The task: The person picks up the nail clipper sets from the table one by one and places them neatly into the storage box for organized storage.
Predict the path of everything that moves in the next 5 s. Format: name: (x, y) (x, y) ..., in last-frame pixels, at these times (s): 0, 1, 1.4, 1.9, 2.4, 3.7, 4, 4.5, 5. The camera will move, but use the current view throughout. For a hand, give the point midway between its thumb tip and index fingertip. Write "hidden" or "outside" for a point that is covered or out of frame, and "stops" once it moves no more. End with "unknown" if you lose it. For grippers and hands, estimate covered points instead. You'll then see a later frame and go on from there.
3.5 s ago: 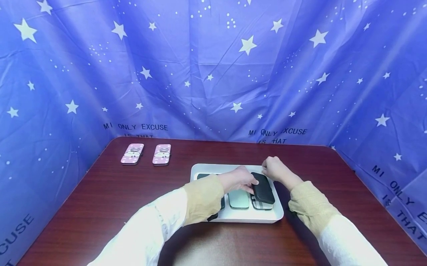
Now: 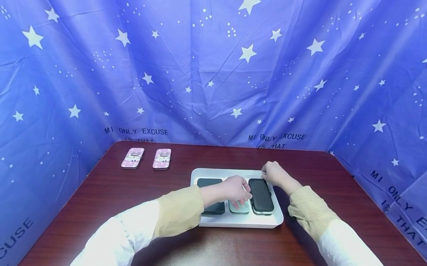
left hand: (256, 197) (249, 189) (241, 184) (227, 177) (216, 169) (189, 157) (181, 154) (170, 152) (165, 154)

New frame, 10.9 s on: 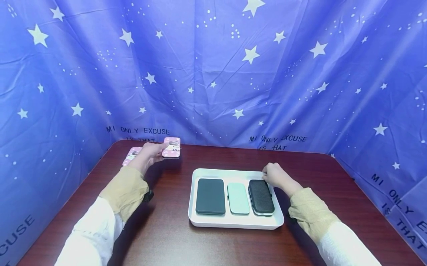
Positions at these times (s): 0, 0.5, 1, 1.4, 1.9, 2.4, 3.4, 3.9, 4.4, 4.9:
pink cartoon nail clipper case: (171, 147) (177, 147) (184, 146) (192, 147) (204, 151) (214, 159) (232, 177) (238, 183) (242, 190) (241, 192)
left hand: (173, 146) (178, 146) (185, 145) (193, 146) (204, 150) (214, 157) (234, 174) (240, 180) (244, 188) (243, 191)

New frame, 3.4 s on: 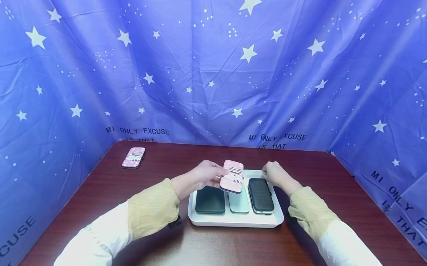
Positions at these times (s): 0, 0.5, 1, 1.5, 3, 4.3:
pink cartoon nail clipper case: (232, 176) (237, 182) (242, 189) (241, 191) stops
left hand: (233, 173) (239, 179) (243, 187) (243, 190) (240, 193) (235, 192)

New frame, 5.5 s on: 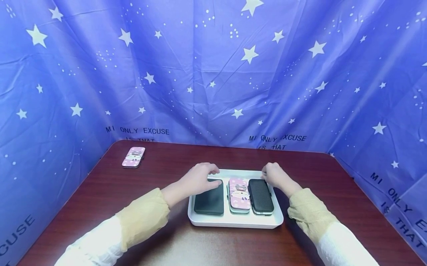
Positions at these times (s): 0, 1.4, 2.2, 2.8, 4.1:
left hand: (225, 178) (193, 159) (171, 150) (155, 150) (136, 154)

